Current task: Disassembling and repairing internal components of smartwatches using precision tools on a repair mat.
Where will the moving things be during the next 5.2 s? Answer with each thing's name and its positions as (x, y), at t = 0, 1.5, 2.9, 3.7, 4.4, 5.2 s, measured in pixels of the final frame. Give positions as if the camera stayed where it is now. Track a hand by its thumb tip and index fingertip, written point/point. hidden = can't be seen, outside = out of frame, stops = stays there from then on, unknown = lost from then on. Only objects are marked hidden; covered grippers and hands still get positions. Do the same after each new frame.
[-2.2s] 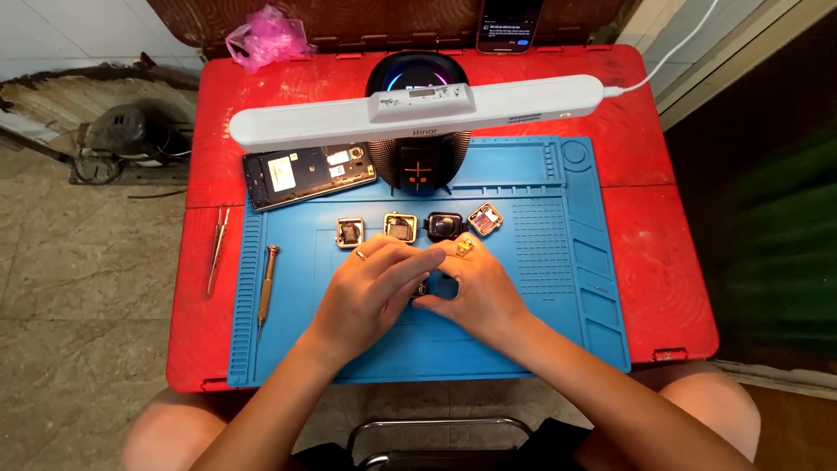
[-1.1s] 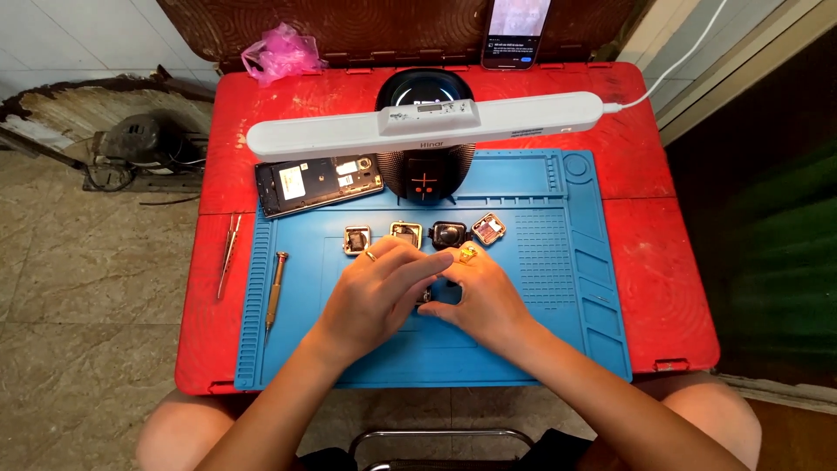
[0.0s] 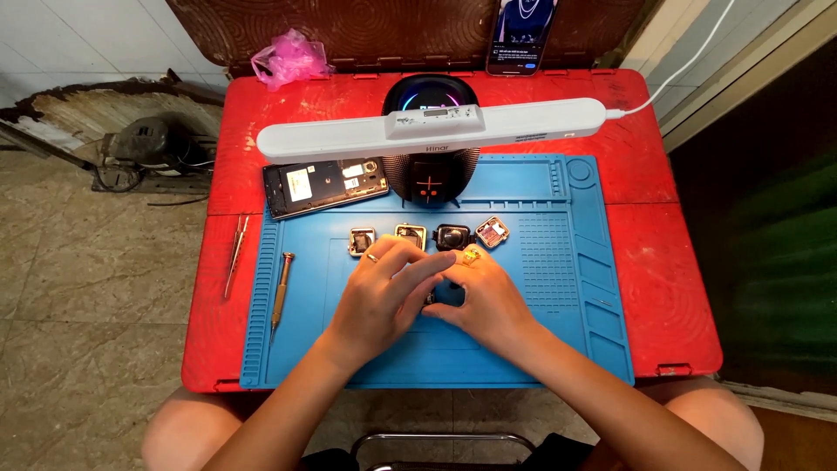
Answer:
left hand: (434, 274)/(453, 254) (432, 278)/(450, 260) (431, 283)/(448, 258) (433, 286)/(447, 265) stops

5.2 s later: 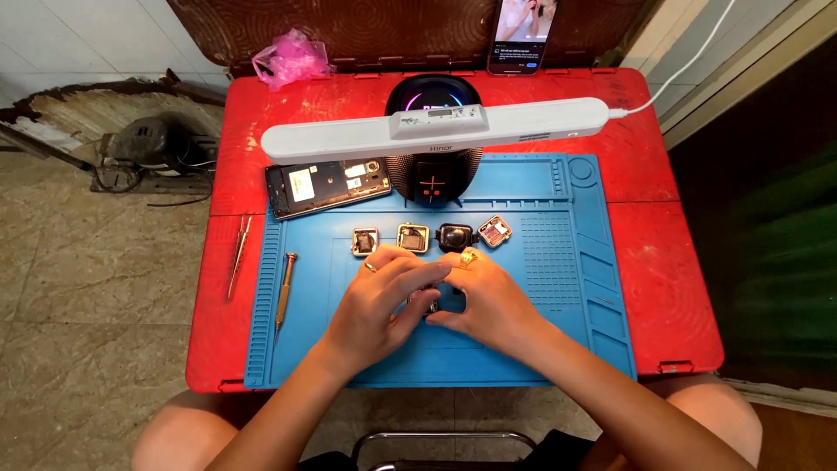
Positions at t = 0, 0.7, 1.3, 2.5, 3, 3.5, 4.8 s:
gold precision screwdriver: hidden hidden hidden (342, 245) (396, 268) (400, 273) (403, 277)
left hand: (431, 286)/(450, 267) (433, 286)/(448, 267) (371, 254)/(366, 219) (347, 254)/(327, 210) (398, 277)/(376, 236) (397, 279)/(382, 243) (400, 285)/(390, 250)
right hand: (428, 320)/(429, 285) (427, 320)/(426, 284) (430, 320)/(428, 291) (422, 299)/(426, 266) (425, 293)/(427, 283) (424, 295)/(430, 296) (430, 296)/(438, 298)

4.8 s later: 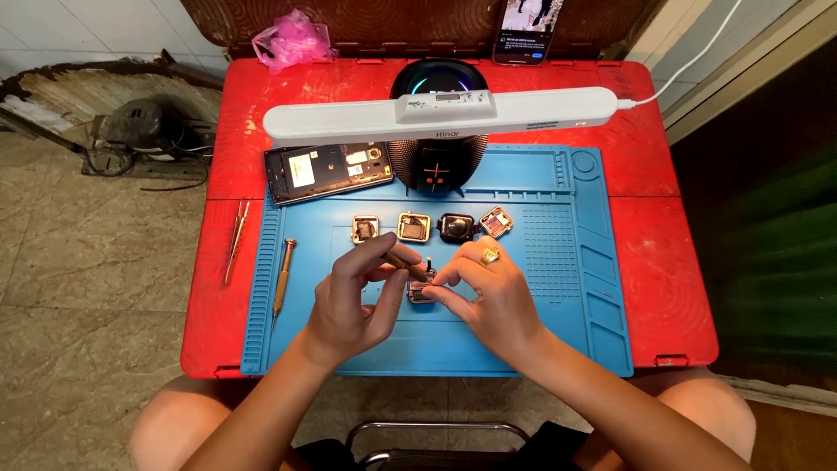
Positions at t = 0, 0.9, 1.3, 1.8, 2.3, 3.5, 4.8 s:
gold precision screwdriver: (405, 264) (408, 270) (408, 272) (375, 275) (376, 268) hidden hidden
left hand: (402, 272)/(394, 236) (410, 276)/(400, 246) (413, 282)/(412, 257) (397, 282)/(392, 258) (397, 272)/(394, 251) (407, 273)/(417, 258) (413, 274)/(424, 258)
right hand: (431, 285)/(439, 287) (427, 287)/(440, 287) (429, 287)/(440, 287) (425, 300)/(437, 285) stops

